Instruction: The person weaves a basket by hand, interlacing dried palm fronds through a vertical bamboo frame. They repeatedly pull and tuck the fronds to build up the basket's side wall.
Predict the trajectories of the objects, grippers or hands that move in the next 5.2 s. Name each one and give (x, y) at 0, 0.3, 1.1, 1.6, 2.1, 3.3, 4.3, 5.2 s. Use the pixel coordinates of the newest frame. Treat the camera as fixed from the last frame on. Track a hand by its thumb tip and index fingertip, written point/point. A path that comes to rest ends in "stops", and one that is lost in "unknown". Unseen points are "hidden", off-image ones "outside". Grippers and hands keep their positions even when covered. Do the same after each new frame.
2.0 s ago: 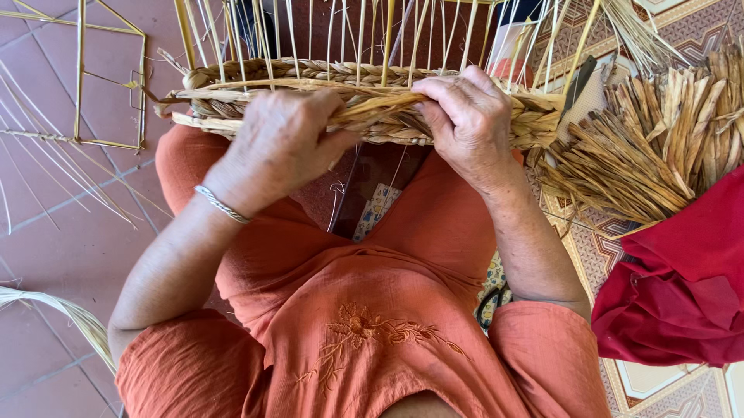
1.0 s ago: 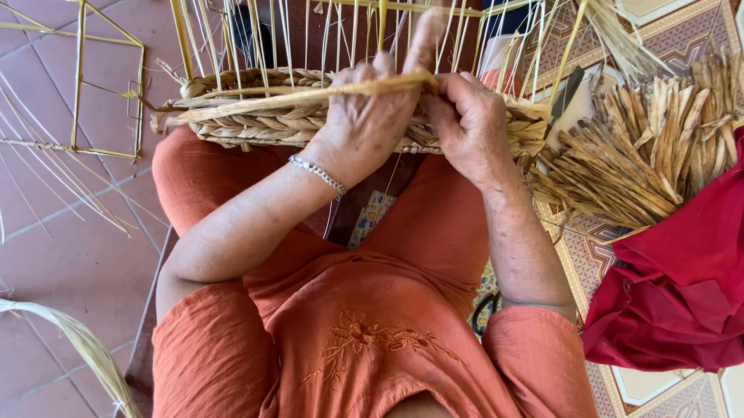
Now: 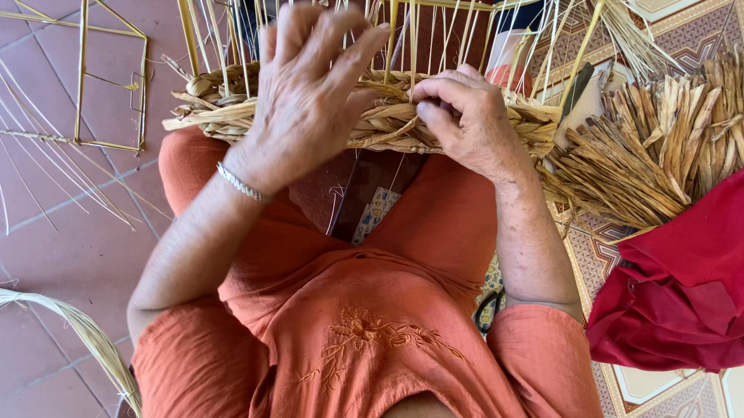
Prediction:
woven basket with upright frame: (372, 93) (375, 92) (380, 90) (387, 92) (382, 86) (389, 94) stops
left hand: (386, 130)/(390, 72) (364, 111)/(362, 105) (333, 158)/(331, 114) (358, 129)/(373, 103) (381, 62)/(392, 29) (331, 115)/(328, 101) (341, 170)/(336, 193) (94, 106)/(140, 107)
right hand: (419, 103)/(416, 101) (417, 87)/(425, 96) (414, 75)/(406, 79) (421, 70)/(426, 72) (406, 81)/(404, 79) (441, 80)/(438, 78) (580, 102)/(557, 105) (567, 102)/(571, 92)

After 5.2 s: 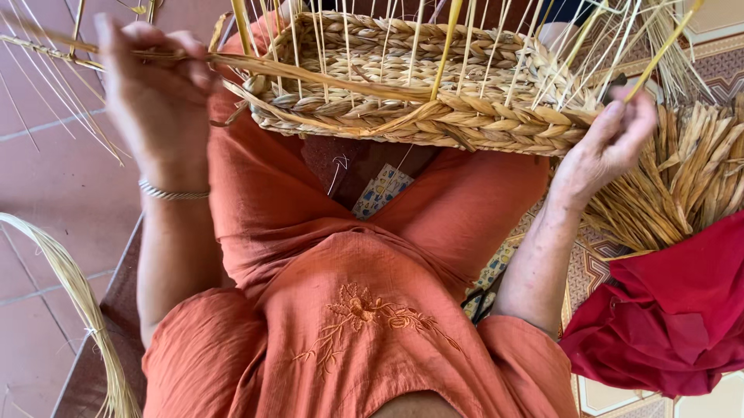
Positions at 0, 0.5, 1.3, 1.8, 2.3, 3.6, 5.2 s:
woven basket with upright frame: (424, 72) (421, 72) (431, 73) (421, 75) (420, 74) (398, 97) (417, 86)
left hand: (102, 22)/(156, 33) (260, 112)/(261, 111) (232, 139)/(194, 126) (401, 80)/(403, 11) (345, 123)/(376, 135) (225, 107)/(219, 101) unknown
right hand: (622, 109)/(627, 99) (410, 119)/(409, 102) (421, 92)/(426, 92) (436, 89)/(436, 86) (415, 83)/(417, 83) (570, 192)/(575, 184) (420, 107)/(428, 103)

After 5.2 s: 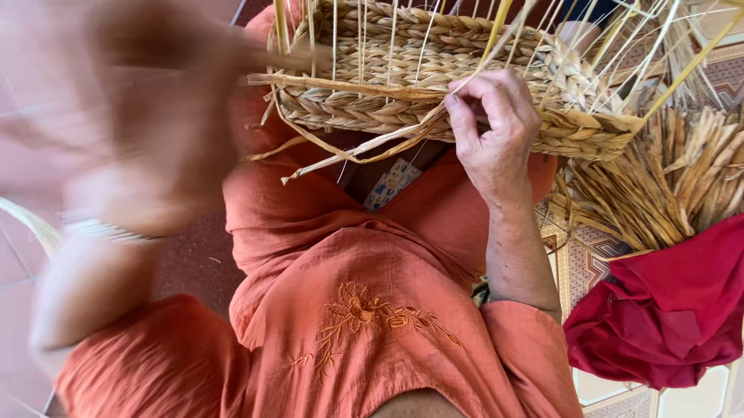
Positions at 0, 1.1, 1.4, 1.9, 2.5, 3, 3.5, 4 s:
woven basket with upright frame: (448, 72) (453, 63) (447, 69) (455, 66) (449, 61) (449, 65) (477, 76) (458, 82)
dried palm frond strip: hidden (305, 76) (313, 60) (336, 34) hidden hidden hidden hidden
right hand: (448, 94)/(458, 91) (427, 86)/(417, 71) (415, 92)/(426, 84) (432, 81)/(442, 78) (406, 99)/(407, 97) (416, 67)/(426, 88) (438, 59)/(453, 63) (654, 169)/(648, 170)

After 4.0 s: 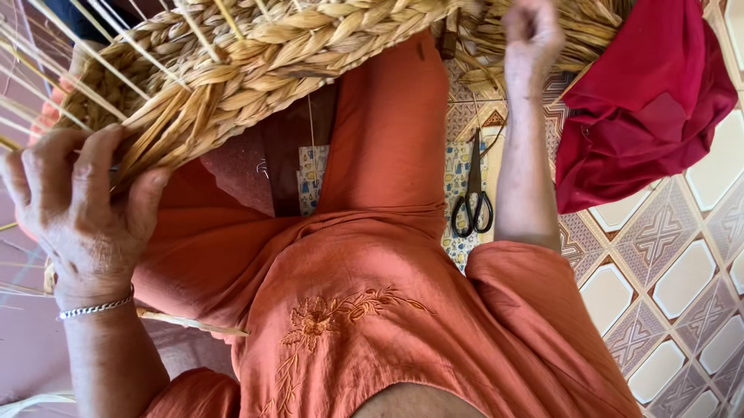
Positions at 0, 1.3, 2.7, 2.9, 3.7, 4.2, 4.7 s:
woven basket with upright frame: (244, 64) (243, 63) (215, 47) (204, 51) (196, 47) (189, 51) (200, 47)
dried palm frond strip: (523, 29) (324, 178) (36, 245) outside (1, 163) (5, 167) hidden
left hand: (156, 177)/(111, 141) (312, 171)/(323, 142) outside (27, 151)/(2, 148) (158, 113)/(139, 105) (151, 188)/(137, 176) outside
right hand: outside/(514, 5) (297, 311)/(286, 308) (170, 74)/(167, 56) (168, 81)/(167, 76) (164, 64)/(161, 57) (154, 80)/(134, 83) (155, 106)/(155, 94)

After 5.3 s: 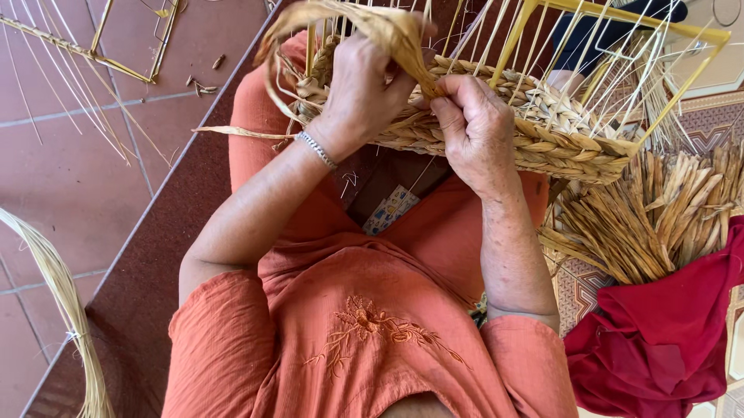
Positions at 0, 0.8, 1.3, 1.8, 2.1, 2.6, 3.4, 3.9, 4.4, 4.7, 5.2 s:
left hand: (417, 63)/(416, 51) (333, 105)/(332, 99) (352, 144)/(337, 96) (314, 77)/(311, 61) (365, 109)/(377, 78) (318, 66)/(340, 91) (319, 126)/(321, 117) (315, 139)/(312, 109) (339, 115)/(349, 86) (362, 54)/(357, 25) (283, 111)/(320, 106)
right hand: (434, 97)/(435, 94) (406, 84)/(413, 93) (406, 70)/(399, 71) (385, 98)/(393, 94) (404, 93)/(407, 94) (399, 84)/(400, 80) (391, 81)/(399, 96) (378, 75)/(371, 73) (373, 94)/(380, 90) (384, 102)/(385, 98) (360, 93)/(362, 93)

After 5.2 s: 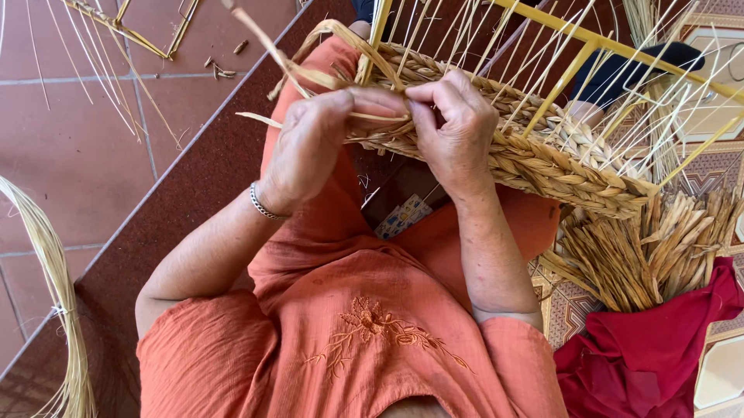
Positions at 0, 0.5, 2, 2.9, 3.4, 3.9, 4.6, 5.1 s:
left hand: (342, 98)/(377, 99) (336, 103)/(336, 84) (367, 41)/(382, 37) (353, 98)/(363, 93) (303, 89)/(300, 73) (330, 62)/(336, 51) (388, 54)/(412, 27) (356, 56)/(373, 34)
right hand: (411, 94)/(413, 94) (412, 83)/(421, 95) (411, 97)/(416, 91) (398, 94)/(402, 95) (393, 74)/(395, 75) (375, 103)/(384, 90) (381, 87)/(388, 80) (366, 106)/(383, 92)

